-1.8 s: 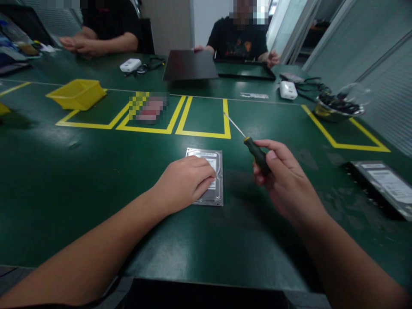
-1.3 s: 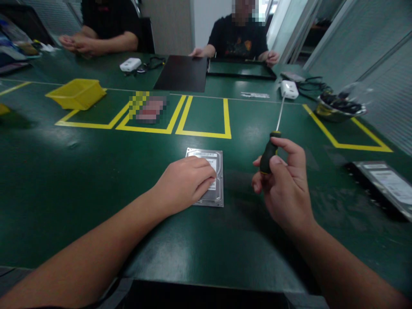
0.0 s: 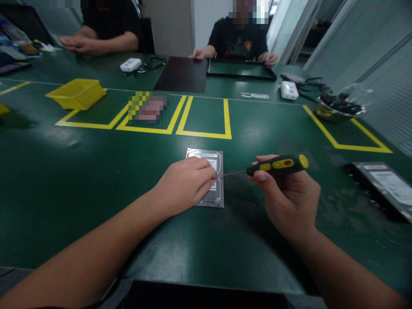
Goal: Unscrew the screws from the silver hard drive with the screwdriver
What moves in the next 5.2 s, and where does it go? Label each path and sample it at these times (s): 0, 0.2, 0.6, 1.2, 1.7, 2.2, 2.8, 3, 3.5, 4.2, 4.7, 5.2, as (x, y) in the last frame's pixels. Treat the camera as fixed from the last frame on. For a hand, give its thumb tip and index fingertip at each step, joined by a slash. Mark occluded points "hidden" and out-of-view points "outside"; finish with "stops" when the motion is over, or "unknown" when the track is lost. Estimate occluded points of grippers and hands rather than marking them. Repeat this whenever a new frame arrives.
green and yellow screwdriver: (263, 168) (261, 169) (258, 164) (233, 145) (236, 145) (231, 150) stops
right hand: (253, 174)/(257, 161) (252, 175)/(255, 161) (248, 172)/(254, 157) (235, 131)/(233, 119) (243, 131)/(237, 120) (240, 135)/(232, 128) (242, 130)/(233, 122) (248, 129)/(234, 127) (243, 136)/(239, 119) (237, 133)/(233, 132) (252, 130)/(233, 130) (248, 131)/(230, 125)

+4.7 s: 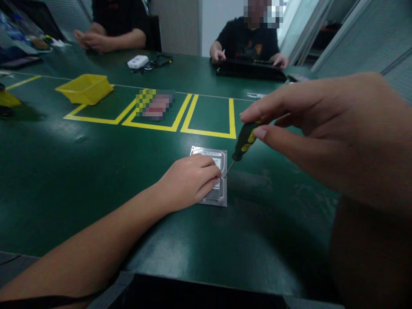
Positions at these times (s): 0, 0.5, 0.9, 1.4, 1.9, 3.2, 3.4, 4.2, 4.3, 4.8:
green and yellow screwdriver: (241, 147) (240, 146) (239, 149) (239, 147) (240, 149) (226, 148) (227, 150) stops
right hand: (264, 128)/(244, 127) (260, 128)/(241, 122) (252, 129)/(243, 132) (261, 130)/(238, 125) (244, 129)/(251, 127) (224, 140)/(217, 125) (226, 137)/(221, 129) (236, 137)/(230, 120) (237, 135)/(230, 124) (234, 140)/(225, 127)

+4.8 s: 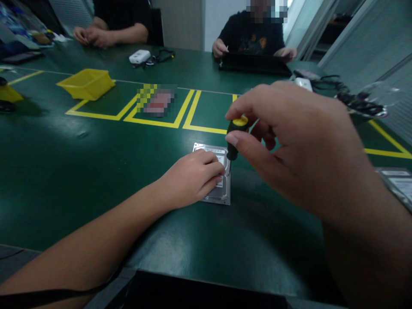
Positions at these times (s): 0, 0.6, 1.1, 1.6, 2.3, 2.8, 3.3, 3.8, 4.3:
green and yellow screwdriver: (233, 149) (229, 148) (226, 145) (225, 143) (215, 153) (228, 145) (233, 150) (235, 151) (236, 151)
right hand: (241, 135)/(231, 121) (228, 142)/(220, 127) (228, 150)/(216, 132) (226, 149)/(215, 133) (217, 162)/(195, 139) (223, 138)/(221, 132) (243, 134)/(232, 127) (240, 133)/(233, 127) (243, 136)/(240, 129)

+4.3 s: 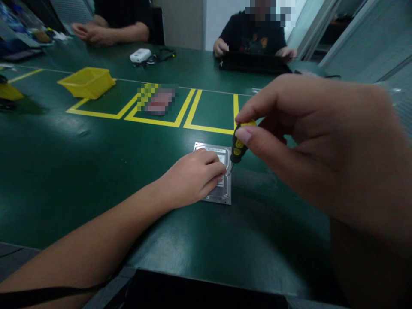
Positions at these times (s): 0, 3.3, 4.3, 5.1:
green and yellow screwdriver: (239, 150) (222, 158) (233, 149) (198, 176)
right hand: (246, 135)/(243, 127) (227, 157)/(215, 151) (241, 135)/(237, 123) (200, 181)/(193, 171)

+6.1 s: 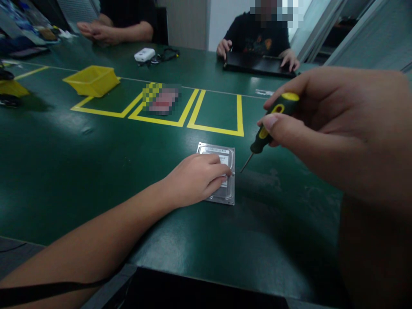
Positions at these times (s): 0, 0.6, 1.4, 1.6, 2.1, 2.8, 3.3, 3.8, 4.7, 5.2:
green and yellow screwdriver: (261, 141) (254, 142) (257, 145) (259, 147) (266, 151) (264, 148) (261, 151) (260, 150) (258, 155) (258, 149)
right hand: (263, 120)/(266, 119) (256, 128)/(259, 126) (257, 128)/(273, 129) (258, 129)/(287, 134) (273, 144)/(279, 139) (271, 135)/(261, 134) (265, 137)/(278, 123) (272, 142)/(261, 131) (255, 122)/(279, 129) (245, 143)/(268, 129)

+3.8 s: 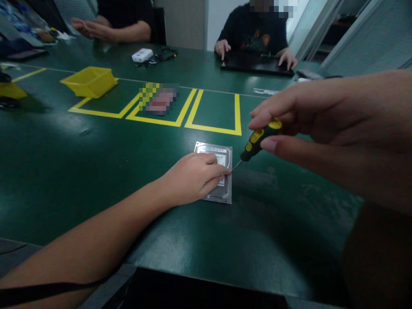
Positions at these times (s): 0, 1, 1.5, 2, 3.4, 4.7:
green and yellow screwdriver: (251, 149) (250, 153) (250, 147) (288, 139) (264, 156) (275, 151)
left hand: (222, 177)/(229, 173) (222, 177)/(228, 173) (222, 177)/(229, 172) (220, 177)/(216, 177) (194, 137)/(192, 142) (195, 133)/(193, 138)
right hand: (263, 141)/(252, 129) (245, 121)/(271, 127) (238, 142)/(260, 128) (271, 143)/(283, 134) (263, 167)/(265, 162) unknown

